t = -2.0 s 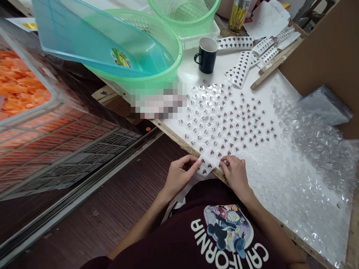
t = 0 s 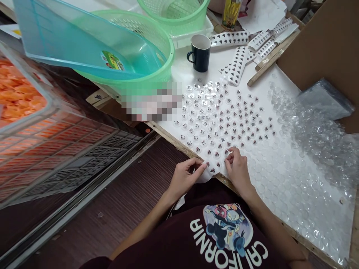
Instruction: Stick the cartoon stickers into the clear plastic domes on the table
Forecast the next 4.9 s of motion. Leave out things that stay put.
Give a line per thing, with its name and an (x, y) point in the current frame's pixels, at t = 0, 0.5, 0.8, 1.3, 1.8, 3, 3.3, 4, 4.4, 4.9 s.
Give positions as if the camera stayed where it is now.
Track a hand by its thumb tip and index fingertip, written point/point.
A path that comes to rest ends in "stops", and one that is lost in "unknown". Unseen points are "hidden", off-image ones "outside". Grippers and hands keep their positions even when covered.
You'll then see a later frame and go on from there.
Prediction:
white sticker backing strip: (206, 173) (206, 174) (206, 173) (206, 172) (206, 172) (214, 173) (217, 175) (227, 176) stops
left hand: (206, 165)/(206, 169) (205, 166)/(205, 170) (205, 166)/(205, 169) (205, 165)/(205, 168) (206, 165)/(205, 168) (216, 165)/(215, 163) (219, 162)/(217, 165) (229, 168)/(225, 172) stops
right hand: (228, 160)/(226, 152) (232, 155)/(234, 148) (233, 154)/(239, 147) (241, 149)/(247, 139) (238, 155)/(239, 157) (224, 170)/(224, 173) (228, 169)/(226, 165) (235, 167)/(242, 159) (249, 151)/(256, 146) (242, 151)/(245, 143)

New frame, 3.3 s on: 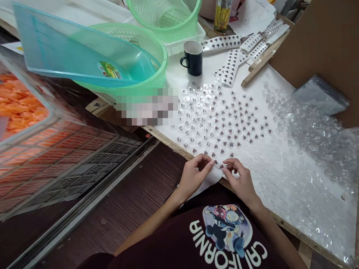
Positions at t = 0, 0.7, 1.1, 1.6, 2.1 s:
white sticker backing strip: (213, 175) (223, 176) stops
left hand: (215, 162)/(213, 165) (225, 167)/(221, 172) stops
right hand: (224, 169)/(222, 165) (230, 166)/(237, 158) (245, 150)/(252, 145) (239, 150)/(241, 142) (251, 143)/(252, 143)

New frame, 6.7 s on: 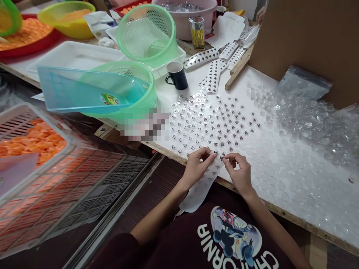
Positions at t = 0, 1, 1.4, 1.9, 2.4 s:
cartoon sticker strip: (205, 179) (191, 178) (184, 180) (184, 180) (190, 173)
left hand: (217, 154)/(213, 160) (202, 159)/(201, 162) (192, 159)/(191, 162) (193, 160)/(192, 162) (195, 160)/(194, 162)
right hand: (224, 159)/(224, 158) (225, 154)/(232, 147) (218, 169)/(218, 160) (218, 167)/(216, 158) (225, 172)/(227, 176)

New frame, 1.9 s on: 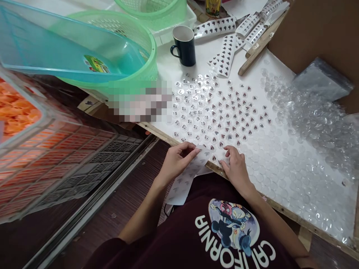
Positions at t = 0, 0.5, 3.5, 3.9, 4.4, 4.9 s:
cartoon sticker strip: (188, 172) (195, 165) (224, 167) (224, 169) stops
left hand: (200, 151)/(197, 153) (202, 152)/(199, 154) (224, 158)/(219, 162) (225, 160)/(221, 165) (225, 160)/(222, 166) (225, 164)/(222, 168)
right hand: (223, 160)/(222, 151) (231, 166)/(232, 170) (239, 199)/(229, 190) (236, 161)/(235, 164) (240, 158)/(240, 159) (247, 153)/(256, 147)

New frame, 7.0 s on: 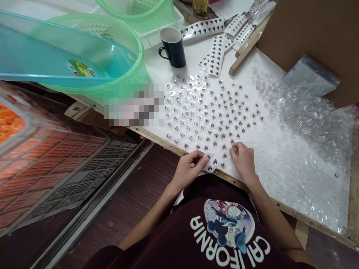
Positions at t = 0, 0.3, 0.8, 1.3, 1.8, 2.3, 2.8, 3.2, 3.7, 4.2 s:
cartoon sticker strip: (210, 164) (210, 165) (212, 165) (221, 169) (222, 171) (227, 172) (217, 167) stops
left hand: (208, 159)/(206, 163) (208, 159)/(206, 163) (211, 159)/(208, 164) (220, 162)/(216, 166) (221, 159)/(215, 166) (224, 165)/(221, 170) (214, 161)/(212, 165) stops
right hand: (231, 148)/(231, 148) (233, 148)/(233, 148) (237, 149)/(235, 149) (225, 163)/(225, 165) (232, 162)/(230, 164) (238, 155)/(245, 147) (239, 154)/(245, 144) (240, 153)/(241, 142) (243, 153)/(245, 147) (233, 160)/(232, 163)

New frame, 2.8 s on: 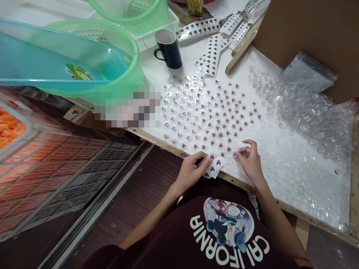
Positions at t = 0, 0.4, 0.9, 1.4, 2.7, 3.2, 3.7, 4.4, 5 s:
right hand: (237, 153)/(243, 143) (238, 152)/(239, 141) (240, 151)/(243, 145) (231, 159)/(230, 162) (225, 162)/(224, 163) (223, 159)/(228, 149) (240, 144)/(247, 137) (244, 138)/(245, 134) (243, 136)/(243, 136)

